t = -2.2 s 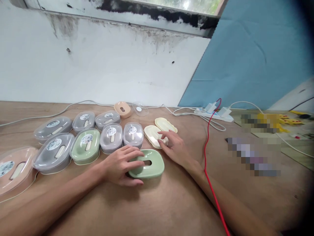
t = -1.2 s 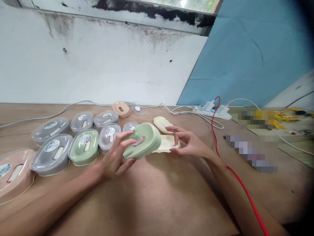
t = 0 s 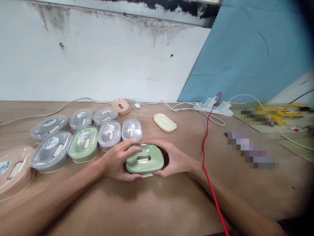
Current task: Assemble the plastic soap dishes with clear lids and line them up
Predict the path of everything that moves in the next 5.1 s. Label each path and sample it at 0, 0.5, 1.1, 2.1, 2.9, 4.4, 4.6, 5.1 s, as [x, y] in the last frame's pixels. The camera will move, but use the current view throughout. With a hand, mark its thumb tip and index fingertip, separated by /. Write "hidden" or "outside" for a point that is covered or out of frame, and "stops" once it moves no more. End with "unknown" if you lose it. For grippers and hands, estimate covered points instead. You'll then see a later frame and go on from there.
cream soap dish base: [146, 173] [145, 175] [144, 174] [144, 163] [143, 161] [143, 162] [143, 162] [143, 159]
left hand: [142, 178]/[145, 152] [139, 177]/[146, 157] [139, 175]/[144, 158] [141, 178]/[146, 158] [140, 183]/[149, 151] [139, 179]/[147, 157] [138, 177]/[148, 158] [136, 172]/[145, 156]
right hand: [155, 174]/[144, 144] [153, 178]/[142, 146] [150, 179]/[140, 145] [153, 182]/[142, 147] [151, 181]/[142, 146] [151, 184]/[141, 147] [152, 183]/[141, 146] [150, 179]/[140, 143]

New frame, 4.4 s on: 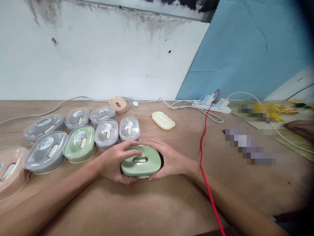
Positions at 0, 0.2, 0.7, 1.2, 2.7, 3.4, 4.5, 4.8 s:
cream soap dish base: [140, 161] [141, 161] [140, 158] [140, 157] [141, 155] [140, 155] hidden hidden
clear lid with sticker: [135, 104] [135, 104] [135, 104] [135, 104] [156, 126] [141, 148] [140, 151] [140, 152]
left hand: [136, 178]/[145, 156] [135, 176]/[145, 157] [134, 171]/[142, 155] [137, 172]/[144, 155] [138, 172]/[141, 144] [136, 162]/[138, 146] [136, 167]/[147, 154] [137, 169]/[147, 154]
right hand: [149, 183]/[139, 146] [149, 182]/[138, 145] [148, 178]/[138, 142] [148, 163]/[140, 140] [170, 118]/[168, 115] [151, 139]/[147, 135] [147, 176]/[141, 137] [145, 176]/[138, 138]

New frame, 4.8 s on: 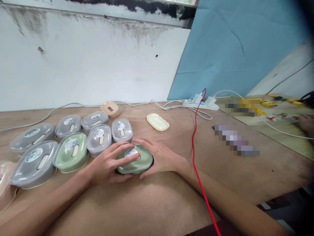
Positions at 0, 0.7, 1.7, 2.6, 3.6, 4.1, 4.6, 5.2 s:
green soap dish body: [135, 161] [135, 164] [148, 129] [141, 129] stops
cream soap dish base: hidden [136, 160] hidden [141, 128] stops
clear lid with sticker: [133, 155] [134, 152] [148, 122] [140, 122] stops
peach soap dish body: [110, 109] [110, 109] [110, 109] [110, 109] [120, 95] [123, 132] [116, 129] [136, 150]
cream soap dish base: [158, 122] [158, 122] [158, 122] [158, 122] [158, 120] [168, 114] [142, 155] [135, 174]
left hand: [131, 173]/[139, 156] [129, 172]/[136, 151] [125, 151]/[128, 137] [126, 150]/[128, 143] [123, 106]/[121, 105] [115, 151]/[125, 140] [110, 148]/[117, 136] [118, 168]/[130, 159]
right hand: [140, 178]/[131, 141] [138, 174]/[135, 145] [151, 133]/[153, 122] [146, 139]/[141, 127] [159, 129]/[158, 123] [182, 110]/[173, 112] [149, 135]/[153, 144] [153, 141]/[145, 129]

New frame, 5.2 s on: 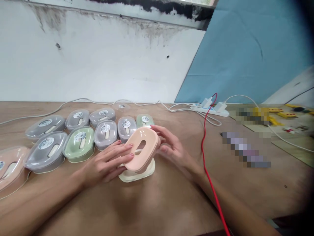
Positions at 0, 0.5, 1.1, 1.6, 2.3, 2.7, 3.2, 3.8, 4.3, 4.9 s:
peach soap dish body: [141, 148] [137, 155] [135, 163] [135, 164] [136, 164] [136, 163] [136, 164] [136, 168] [134, 166] [133, 164]
cream soap dish base: [138, 172] [138, 174] [136, 164] [136, 163] [136, 164] [136, 163] [136, 164] [136, 168] [134, 166] [133, 164]
left hand: [122, 164]/[134, 157] [125, 175]/[128, 158] [122, 180]/[133, 158] [127, 180]/[131, 161] [127, 181]/[133, 162] [127, 181]/[131, 162] [125, 183]/[133, 162] [123, 186]/[132, 165] [121, 180]/[133, 162] [122, 179]/[133, 162]
right hand: [159, 142]/[151, 129] [142, 173]/[146, 134] [142, 181]/[135, 145] [142, 183]/[136, 150] [143, 182]/[138, 150] [143, 182]/[136, 150] [142, 184]/[136, 150] [141, 189]/[136, 154] [140, 184]/[135, 151] [136, 184]/[133, 146]

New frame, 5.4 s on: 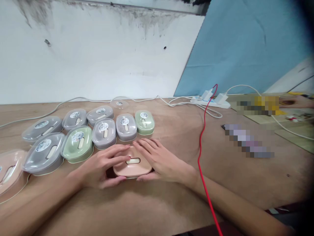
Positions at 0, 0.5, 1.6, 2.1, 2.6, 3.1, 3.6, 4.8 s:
peach soap dish body: [133, 162] [134, 155] [139, 151] [135, 154] [135, 154] [134, 156] [133, 156] [133, 158]
cream soap dish base: [133, 161] [134, 154] [139, 150] [135, 155] [133, 155] [131, 155] [130, 156] [129, 158]
clear lid with sticker: [120, 104] [120, 104] [144, 97] [134, 149] [135, 150] [135, 152] stops
left hand: [122, 175]/[133, 158] [129, 144]/[133, 136] [142, 111]/[147, 86] [135, 161]/[132, 129] [125, 167]/[124, 143] [125, 170]/[126, 146] [120, 172]/[123, 146] [123, 172]/[124, 148]
right hand: [135, 184]/[132, 144] [137, 167]/[132, 141] [149, 153]/[151, 141] [136, 166]/[134, 138] [143, 165]/[136, 141] [143, 169]/[138, 145] [142, 169]/[135, 145] [141, 174]/[134, 144]

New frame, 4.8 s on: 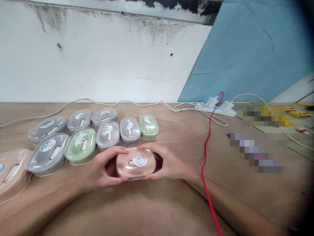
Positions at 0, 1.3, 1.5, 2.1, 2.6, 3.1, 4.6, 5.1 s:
cream soap dish base: [148, 128] [148, 128] [148, 128] [148, 128] hidden hidden [149, 129] [178, 119]
clear lid with sticker: [148, 121] [148, 121] [148, 121] [148, 121] [148, 121] [148, 121] hidden [149, 115]
peach soap dish body: [136, 164] [135, 155] [135, 155] [135, 163] [141, 144] [134, 137] [168, 119] [168, 119]
cream soap dish base: [133, 163] [132, 155] [132, 155] [135, 163] [142, 144] [162, 148] [191, 128] hidden
clear lid with sticker: [138, 160] [137, 152] [137, 152] [146, 140] [172, 130] hidden [173, 131] [173, 131]
left hand: [125, 178]/[128, 153] [127, 168]/[121, 137] [127, 169]/[123, 141] [126, 177]/[122, 138] [131, 154]/[132, 146] [125, 149]/[128, 146] unknown
right hand: [145, 182]/[138, 150] [146, 168]/[147, 133] [145, 176]/[143, 138] [157, 145]/[152, 135] [170, 133]/[170, 121] [167, 143]/[163, 123] [147, 138]/[150, 127] [200, 116]/[187, 121]

